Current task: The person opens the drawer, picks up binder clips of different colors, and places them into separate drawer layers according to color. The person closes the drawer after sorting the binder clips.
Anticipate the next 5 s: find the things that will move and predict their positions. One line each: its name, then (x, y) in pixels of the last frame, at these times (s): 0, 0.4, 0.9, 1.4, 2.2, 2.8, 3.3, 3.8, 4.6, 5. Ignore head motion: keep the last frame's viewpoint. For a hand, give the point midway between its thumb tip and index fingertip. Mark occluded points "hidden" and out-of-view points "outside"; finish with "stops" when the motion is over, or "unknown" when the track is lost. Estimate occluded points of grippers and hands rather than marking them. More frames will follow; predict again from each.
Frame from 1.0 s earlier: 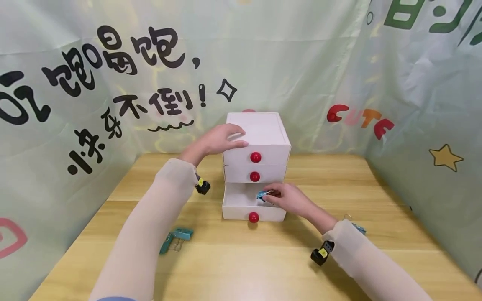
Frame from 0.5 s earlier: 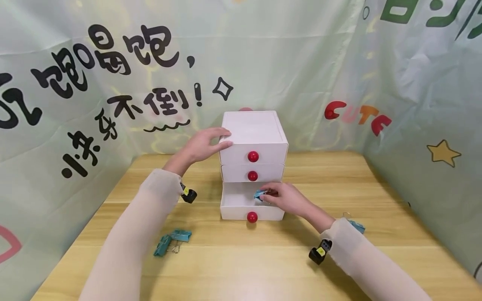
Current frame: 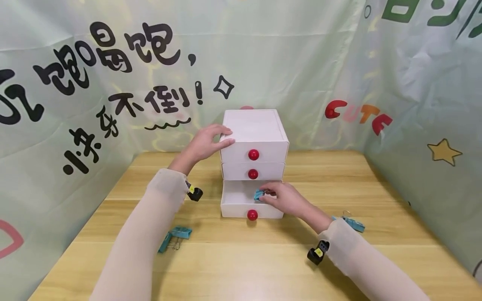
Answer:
large teal binder clip: (350, 222) (350, 222) (350, 222) (350, 222) (350, 222) (342, 230) (334, 224) (320, 213) (303, 184) (299, 184)
small teal binder clip: (359, 227) (359, 227) (359, 227) (359, 227) (359, 227) hidden hidden (338, 227) (310, 205) (310, 205)
right hand: (263, 196) (264, 194) (282, 193) (306, 198) (339, 222) (342, 228) (337, 223) (323, 213) (307, 186) (303, 185)

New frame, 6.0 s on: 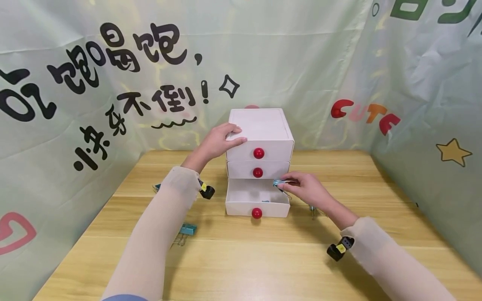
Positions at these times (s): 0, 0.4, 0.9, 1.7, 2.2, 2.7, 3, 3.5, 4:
large teal binder clip: (279, 182) (272, 191) (268, 194) stops
small teal binder clip: (314, 204) (314, 204) (314, 204) (314, 204) (314, 204) (315, 205) (315, 205) (309, 202) (303, 192)
right hand: (283, 185) (275, 191) (280, 188) (308, 191) (319, 199) (320, 210) (320, 211) (314, 207) (307, 197)

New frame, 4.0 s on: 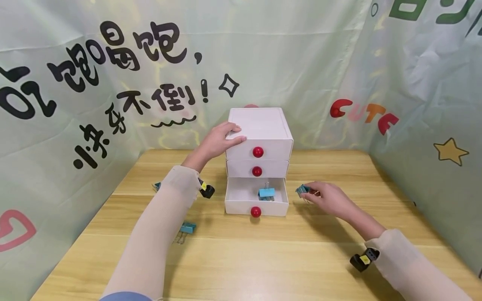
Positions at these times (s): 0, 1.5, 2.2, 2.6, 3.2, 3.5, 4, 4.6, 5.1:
small teal binder clip: (302, 191) (246, 196) stops
right hand: (306, 195) (273, 187) (283, 188) (295, 192) (324, 185) (338, 181) (340, 166) (313, 143) (289, 134)

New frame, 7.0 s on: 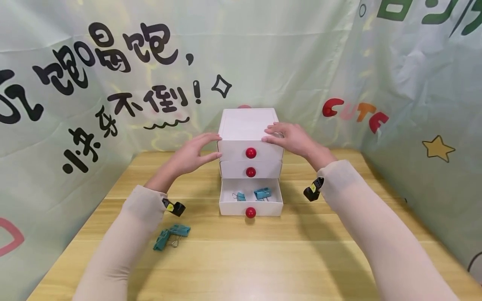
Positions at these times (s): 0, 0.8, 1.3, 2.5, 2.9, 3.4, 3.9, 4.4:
large teal binder clip: (180, 230) (180, 230) (180, 230) (184, 229) (188, 219) (201, 202) (221, 185) (239, 182)
left hand: (225, 147) (204, 182) (193, 208) (191, 230) (196, 220) (206, 203) (226, 186) (243, 185)

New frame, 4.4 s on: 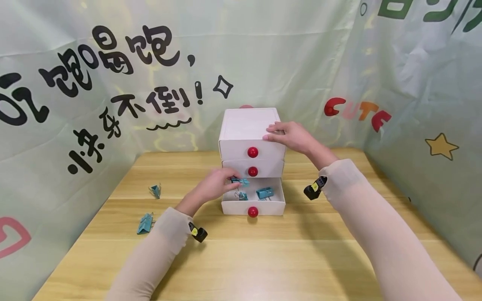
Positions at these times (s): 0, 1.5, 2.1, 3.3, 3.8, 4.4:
large teal binder clip: (167, 231) (167, 231) (167, 231) (177, 225) (182, 222) (199, 199)
left hand: (245, 184) (207, 205) (189, 217) (184, 229) (184, 223) (200, 201)

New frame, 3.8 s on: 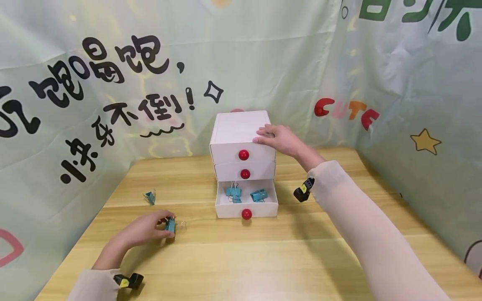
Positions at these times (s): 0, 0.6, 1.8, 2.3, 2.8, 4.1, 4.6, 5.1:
large teal binder clip: (171, 226) (187, 202) (224, 189) (232, 192) (236, 195) (235, 199) stops
left hand: (177, 227) (193, 204) (230, 190) (243, 194) (247, 193) (212, 196) (193, 201) (173, 208)

